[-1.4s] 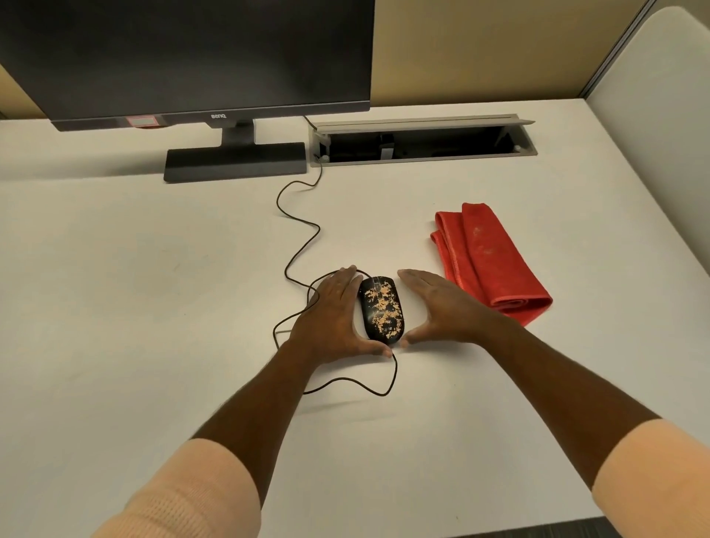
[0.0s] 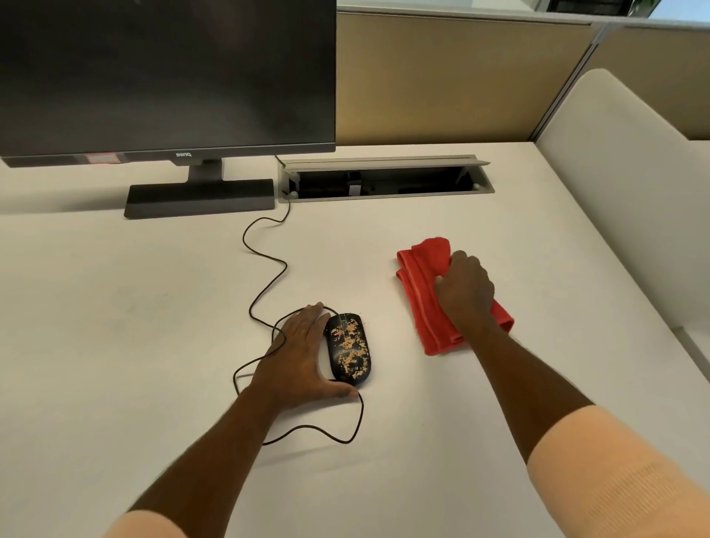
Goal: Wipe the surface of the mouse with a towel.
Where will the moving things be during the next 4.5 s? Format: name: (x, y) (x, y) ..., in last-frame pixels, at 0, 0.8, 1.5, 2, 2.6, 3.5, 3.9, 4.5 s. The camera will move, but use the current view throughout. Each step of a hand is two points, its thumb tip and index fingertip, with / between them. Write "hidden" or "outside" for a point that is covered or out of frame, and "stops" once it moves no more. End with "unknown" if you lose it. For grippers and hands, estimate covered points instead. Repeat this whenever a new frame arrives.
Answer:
red towel: (444, 295) (401, 294) (362, 303) (361, 302) (356, 301) (366, 300) (365, 312) (372, 313)
right hand: (442, 274)/(454, 266) (392, 311)/(396, 270) (375, 315)/(344, 297) (379, 313)/(346, 297) (373, 311)/(342, 294) (383, 310)/(352, 297) (381, 323)/(351, 311) (385, 326)/(360, 306)

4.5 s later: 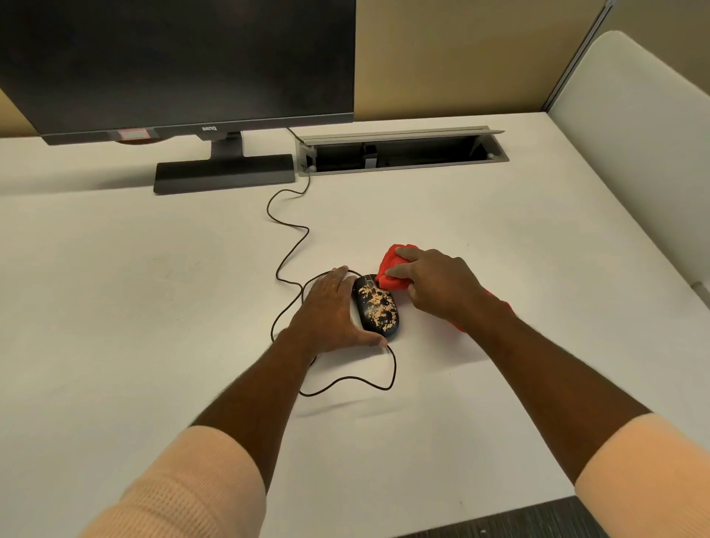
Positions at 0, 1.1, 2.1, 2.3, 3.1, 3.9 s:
red towel: (397, 268) (397, 267) (400, 271) (392, 265) (402, 286) (402, 275)
right hand: (411, 281)/(385, 264) (407, 283)/(385, 266) (412, 287)/(388, 270) (402, 284)/(381, 260) (421, 301)/(391, 282) (419, 295)/(392, 270)

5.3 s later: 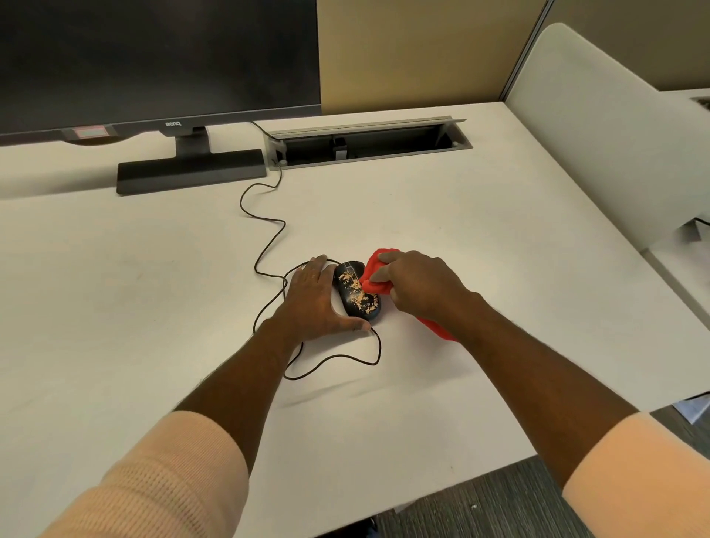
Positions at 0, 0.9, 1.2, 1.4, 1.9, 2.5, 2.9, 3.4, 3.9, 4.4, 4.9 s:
red towel: (378, 273) (386, 270) (382, 283) (389, 280) (386, 289) (381, 286) (381, 274) (391, 289) (384, 294) (382, 271) (395, 306)
right hand: (391, 287)/(368, 274) (399, 286)/(374, 272) (392, 295)/(372, 285) (404, 295)/(380, 282) (401, 306)/(376, 290) (392, 306)/(372, 286) (386, 290)/(371, 275) (406, 306)/(380, 292) (397, 314)/(375, 293) (385, 292)/(371, 274) (406, 323)/(387, 307)

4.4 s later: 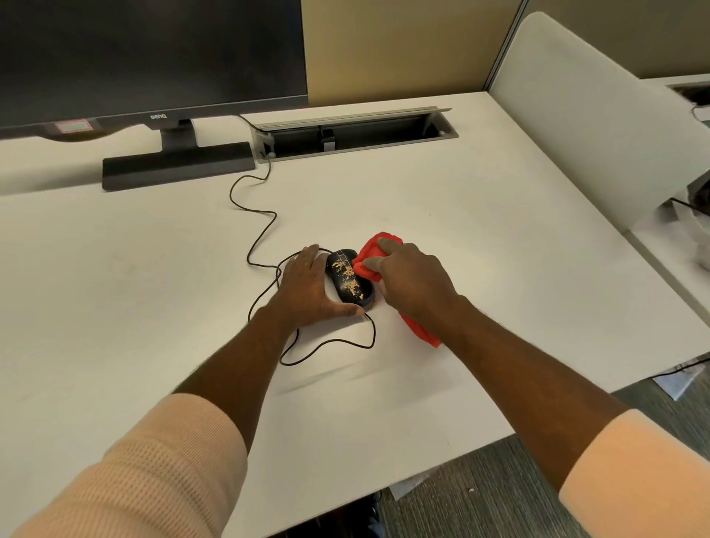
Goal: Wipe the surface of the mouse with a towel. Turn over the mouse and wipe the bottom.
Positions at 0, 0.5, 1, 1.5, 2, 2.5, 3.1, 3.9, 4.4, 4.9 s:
red towel: (374, 256) (388, 290) (437, 296) (408, 231) (368, 195) (277, 142) (279, 209) (306, 249) (293, 237) (297, 256)
left hand: (364, 308)/(325, 257) (364, 311)/(326, 256) (364, 294)/(323, 237) (401, 177)/(398, 193) (351, 152)/(331, 154) (299, 126)/(312, 156) (302, 206)/(293, 205) (319, 246)/(317, 249) (309, 235)/(304, 238) (303, 256)/(308, 255)
right hand: (377, 276)/(363, 260) (399, 306)/(380, 292) (419, 254)/(414, 219) (417, 171)/(399, 181) (378, 150)/(376, 147) (287, 174)/(294, 163) (365, 266)/(370, 230) (353, 306)/(348, 223) stops

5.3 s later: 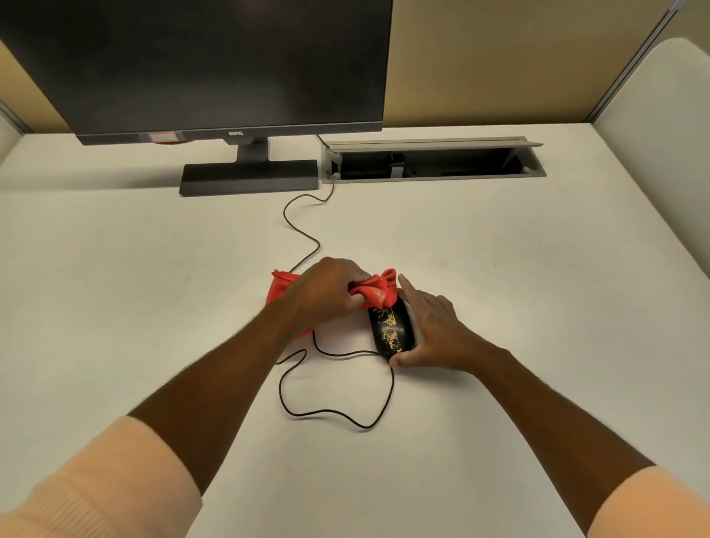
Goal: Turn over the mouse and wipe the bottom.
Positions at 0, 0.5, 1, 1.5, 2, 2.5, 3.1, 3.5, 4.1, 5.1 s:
red towel: (355, 294) (315, 293) (295, 297) (304, 298) (291, 309) (295, 314) (299, 312) (283, 326) (289, 324) (288, 317)
left hand: (363, 295)/(363, 293) (341, 301)/(356, 276) (335, 331)/(365, 304) (353, 320)/(382, 293) (340, 334)/(369, 304) (351, 334)/(376, 309) (355, 336)/(382, 311) (339, 340)/(363, 310) (348, 352)/(373, 326) (351, 340)/(378, 316)

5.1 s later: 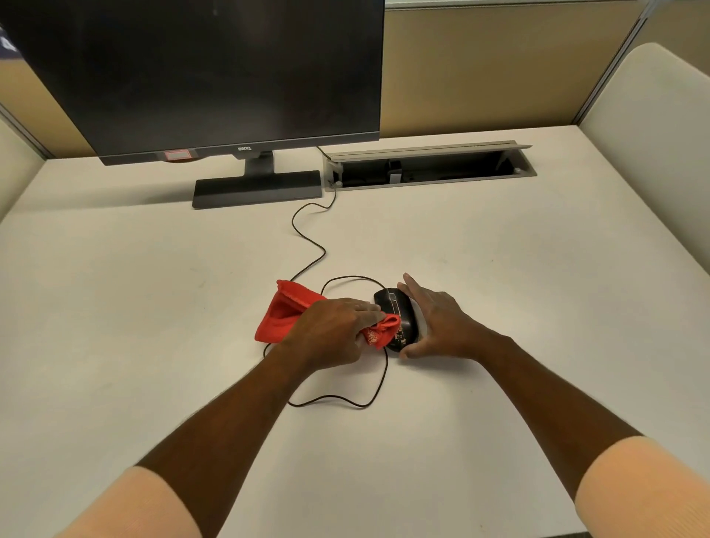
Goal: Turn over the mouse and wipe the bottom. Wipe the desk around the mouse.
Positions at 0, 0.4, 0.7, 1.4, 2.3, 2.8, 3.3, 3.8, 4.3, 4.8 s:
red towel: (300, 312) (316, 307) (303, 322) (313, 321) (321, 312) (285, 328) (380, 314) (424, 306) (465, 299) (450, 248)
left hand: (359, 331)/(383, 308) (376, 323)/(400, 299) (362, 349)/(385, 323) (369, 353)/(390, 336) (374, 354)/(389, 350) (347, 333)/(370, 311) (401, 260)/(389, 242) (396, 308)/(388, 309) (397, 299)/(384, 303) (418, 311)/(378, 299)
right hand: (398, 355)/(404, 271) (398, 356)/(404, 272) (396, 357)/(404, 274) (395, 355)/(405, 274) (390, 358)/(404, 275) (395, 362)/(402, 277) (363, 326)/(377, 263) (416, 311)/(435, 269) (454, 300)/(469, 266) (451, 233)/(453, 217)

